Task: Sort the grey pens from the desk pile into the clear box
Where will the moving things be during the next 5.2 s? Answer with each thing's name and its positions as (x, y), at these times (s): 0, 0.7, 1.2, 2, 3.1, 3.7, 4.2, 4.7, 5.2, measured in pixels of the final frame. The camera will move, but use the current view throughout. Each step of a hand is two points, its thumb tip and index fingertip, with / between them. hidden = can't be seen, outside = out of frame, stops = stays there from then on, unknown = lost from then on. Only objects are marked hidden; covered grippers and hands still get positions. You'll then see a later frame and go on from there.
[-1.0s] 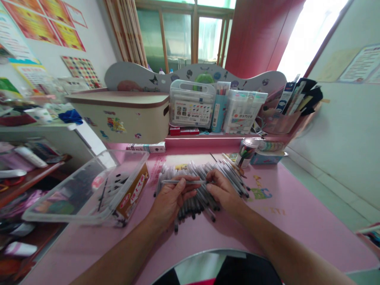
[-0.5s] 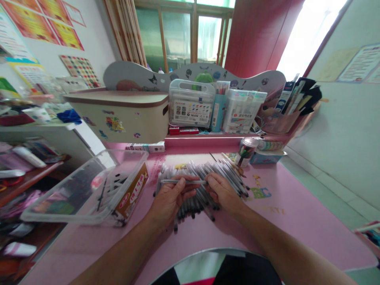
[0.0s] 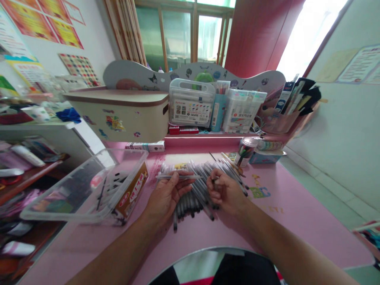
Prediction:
grey pen: (177, 177) (169, 171) (180, 192) hidden hidden hidden hidden hidden hidden
grey pen: hidden hidden hidden hidden hidden hidden hidden (197, 179) (187, 182)
thin black pen refill: hidden (201, 171) (184, 185) hidden hidden hidden hidden hidden hidden
left hand: (181, 172)/(187, 174) (164, 167)/(172, 168) (187, 177)/(187, 179) unknown
right hand: (215, 184)/(215, 179) (217, 170)/(225, 178) (202, 181)/(206, 190) (195, 198)/(189, 201) (200, 198)/(203, 197) (202, 204)/(206, 202) (203, 203)/(204, 202) (209, 182)/(202, 177) (200, 190)/(197, 195)

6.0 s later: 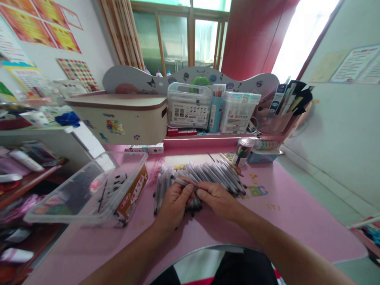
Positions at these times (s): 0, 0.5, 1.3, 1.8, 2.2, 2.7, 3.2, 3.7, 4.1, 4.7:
grey pen: (185, 184) (187, 204) (184, 181) (183, 181) (183, 181) (182, 180) (181, 179) (179, 180) (171, 180) (184, 197)
thin black pen refill: hidden hidden hidden hidden hidden hidden hidden hidden (205, 162) (199, 189)
left hand: (192, 184)/(193, 187) (190, 180)/(193, 193) (188, 178)/(192, 179) (185, 177)/(188, 179) (185, 177)/(188, 179) (184, 176)/(188, 179) (181, 174)/(185, 176) (181, 175)/(185, 178) (162, 169)/(166, 171) (183, 179)/(185, 179)
right hand: (196, 191)/(194, 201) (205, 175)/(202, 184) (205, 175)/(211, 188) (203, 177)/(207, 188) (202, 180)/(208, 187) (203, 181)/(206, 184) (205, 183)/(209, 183) (202, 181)/(207, 186) (223, 166)/(229, 172) (209, 178)/(207, 176)

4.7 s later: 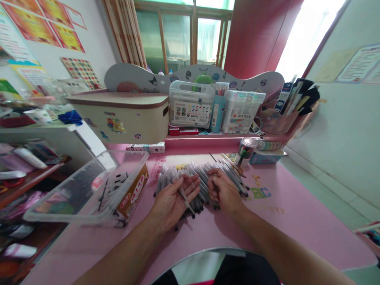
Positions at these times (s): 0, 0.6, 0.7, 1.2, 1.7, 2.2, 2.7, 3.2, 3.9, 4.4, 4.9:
grey pen: (185, 198) (195, 207) (195, 207) (158, 170) (108, 142) hidden hidden hidden hidden hidden hidden
grey pen: hidden hidden hidden hidden hidden hidden (197, 183) (191, 181) (191, 180) (190, 212) (186, 209)
thin black pen refill: (200, 190) (192, 223) (192, 224) (156, 183) hidden hidden hidden hidden hidden hidden hidden
left hand: (184, 180)/(186, 179) (199, 195)/(199, 187) (199, 196)/(200, 187) (168, 170)/(170, 164) (120, 154)/(122, 148) (157, 175)/(164, 160) (198, 183)/(205, 185) (199, 181)/(200, 188) (197, 181)/(196, 187) (199, 186)/(200, 198) (201, 193)/(206, 207)
right hand: (211, 179)/(209, 176) (202, 184)/(197, 186) (206, 180)/(200, 184) (209, 183)/(208, 185) (205, 199)/(207, 194) (208, 196)/(207, 197) (208, 181)/(204, 178) (200, 191)/(197, 198) (198, 192)/(196, 203) (208, 175)/(207, 186) (206, 178)/(213, 196)

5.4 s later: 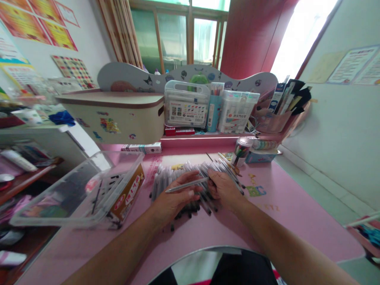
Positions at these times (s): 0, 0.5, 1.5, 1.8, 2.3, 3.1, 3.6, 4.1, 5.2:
grey pen: (186, 184) (183, 180) (182, 179) (181, 179) (179, 178) (166, 171) (178, 194) (192, 206) (87, 135)
thin black pen refill: hidden hidden hidden hidden hidden (202, 163) (176, 186) (192, 218) (73, 143)
left hand: (196, 189)/(197, 175) (188, 175)/(192, 177) (186, 175)/(191, 177) (186, 176)/(192, 177) (185, 174)/(190, 175) (158, 165)/(163, 163) (179, 175)/(181, 183) (199, 198)/(199, 185) (108, 153)/(110, 150)
right hand: (208, 169)/(211, 185) (203, 174)/(205, 182) (201, 179)/(204, 182) (202, 176)/(206, 186) (202, 178)/(206, 183) (216, 167)/(223, 174) (203, 178)/(200, 181) (220, 167)/(199, 175) (204, 186)/(201, 184)

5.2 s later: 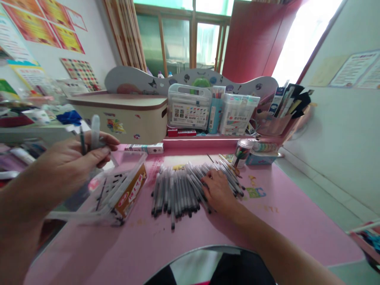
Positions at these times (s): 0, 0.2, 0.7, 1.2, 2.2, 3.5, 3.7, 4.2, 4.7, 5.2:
grey pen: (95, 135) (112, 156) hidden hidden hidden hidden hidden hidden hidden hidden
grey pen: hidden hidden hidden hidden (187, 169) (184, 177) (183, 172) (181, 215) (190, 181) (185, 177)
left hand: (114, 152)/(115, 150) (118, 163)/(119, 158) (170, 182)/(177, 177) unknown
right hand: (205, 186)/(202, 185) (205, 187)/(203, 186) (202, 188)/(202, 188) (200, 190)/(200, 186) (202, 182)/(197, 174) (194, 188)/(193, 195) (200, 180)/(197, 182) (202, 177)/(210, 192) (210, 169)/(213, 183) (205, 173)/(208, 186)

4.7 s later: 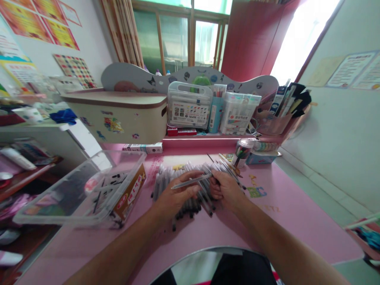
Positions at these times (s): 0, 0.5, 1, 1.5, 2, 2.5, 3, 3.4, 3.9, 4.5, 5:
grey pen: (191, 181) (185, 177) (185, 177) (185, 176) (184, 177) (180, 175) (172, 177) (186, 195) (195, 205) (186, 196) (108, 138)
thin black pen refill: hidden hidden hidden hidden hidden hidden (206, 157) (179, 184) hidden hidden (98, 135)
left hand: (200, 186)/(202, 174) (190, 172)/(195, 175) (190, 171)/(194, 175) (189, 171)/(194, 175) (190, 172)/(194, 177) (182, 169)/(187, 175) (169, 166)/(172, 164) (187, 178)/(189, 179) (199, 196)/(201, 187) (192, 188)/(194, 178) (122, 152)/(131, 144)
right hand: (211, 169)/(214, 183) (206, 173)/(209, 186) (204, 177)/(209, 185) (204, 178)/(206, 180) (206, 173)/(204, 184) (204, 184)/(204, 184) (218, 167)/(223, 175) (210, 182)/(206, 178) (207, 200)/(194, 185) (215, 184)/(206, 172) (205, 188)/(206, 188)

